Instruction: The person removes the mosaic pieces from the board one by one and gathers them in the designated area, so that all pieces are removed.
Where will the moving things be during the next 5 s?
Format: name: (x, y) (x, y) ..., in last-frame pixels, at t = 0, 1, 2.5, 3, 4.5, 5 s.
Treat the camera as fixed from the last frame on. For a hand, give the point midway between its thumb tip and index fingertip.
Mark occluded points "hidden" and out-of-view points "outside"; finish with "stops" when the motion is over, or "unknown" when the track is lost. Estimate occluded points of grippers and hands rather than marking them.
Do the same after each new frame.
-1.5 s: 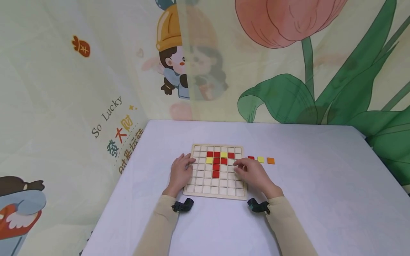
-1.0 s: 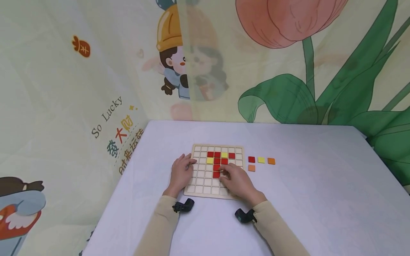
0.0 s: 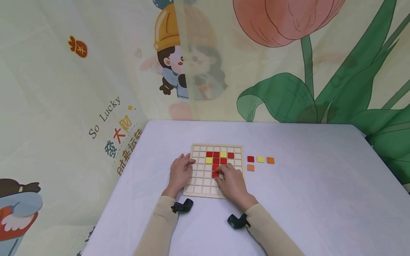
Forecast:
red square mosaic tile: (215, 174) (215, 174) (243, 164) (253, 166) (261, 169) (261, 168)
right hand: (214, 175) (213, 176) (241, 166) (253, 165) (260, 170) (261, 170)

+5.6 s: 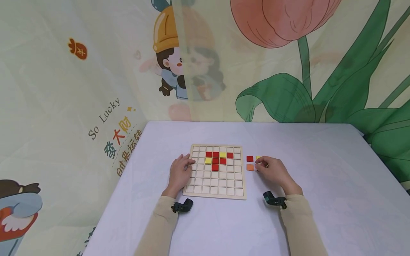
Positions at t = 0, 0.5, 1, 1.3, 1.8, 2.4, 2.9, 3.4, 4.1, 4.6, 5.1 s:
red square mosaic tile: (215, 167) (215, 167) (215, 167) (215, 167) (215, 168) (215, 167) (215, 167) (217, 166) (227, 164) (240, 161) (260, 158)
right hand: (255, 166) (231, 168) (219, 171) (216, 171) (215, 170) (214, 168) (214, 168) (216, 167) (227, 163) (241, 161) (260, 158)

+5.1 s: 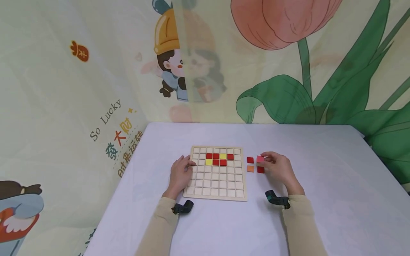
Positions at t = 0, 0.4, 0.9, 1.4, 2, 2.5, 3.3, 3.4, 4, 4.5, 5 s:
red square mosaic tile: (260, 159) (270, 163) (274, 165) (274, 168) (273, 170) stops
right hand: (260, 160) (269, 162) (274, 164) (275, 169) (273, 171) (272, 171) (272, 172) (272, 171) (255, 163) (237, 159) (230, 156)

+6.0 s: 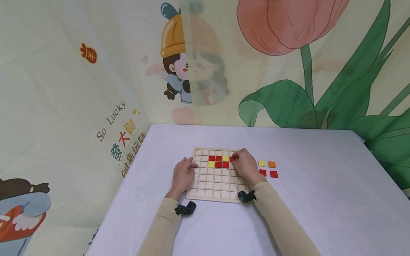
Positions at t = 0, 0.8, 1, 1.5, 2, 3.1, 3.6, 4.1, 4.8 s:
red square mosaic tile: (233, 159) (233, 159) (233, 159) (237, 161) (246, 166) (254, 177) stops
right hand: (231, 160) (232, 158) (232, 158) (236, 161) (244, 166) (254, 178) (252, 182) (253, 181) (252, 178)

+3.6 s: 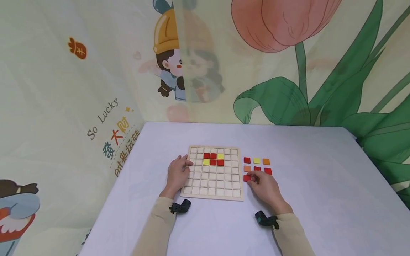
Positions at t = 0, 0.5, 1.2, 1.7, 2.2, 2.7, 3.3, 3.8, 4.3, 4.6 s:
right hand: (247, 179) (248, 179) (246, 176) (237, 172) (225, 166) (219, 163) stops

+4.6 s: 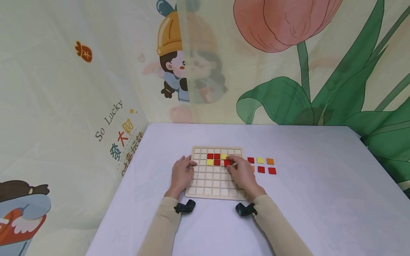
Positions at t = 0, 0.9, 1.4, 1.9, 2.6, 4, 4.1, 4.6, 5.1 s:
red square mosaic tile: (227, 163) (246, 168) (257, 170) (261, 176) (263, 179) stops
right hand: (226, 163) (244, 168) (257, 172) (262, 177) (263, 180) (264, 175) (262, 174) (238, 175) (224, 172)

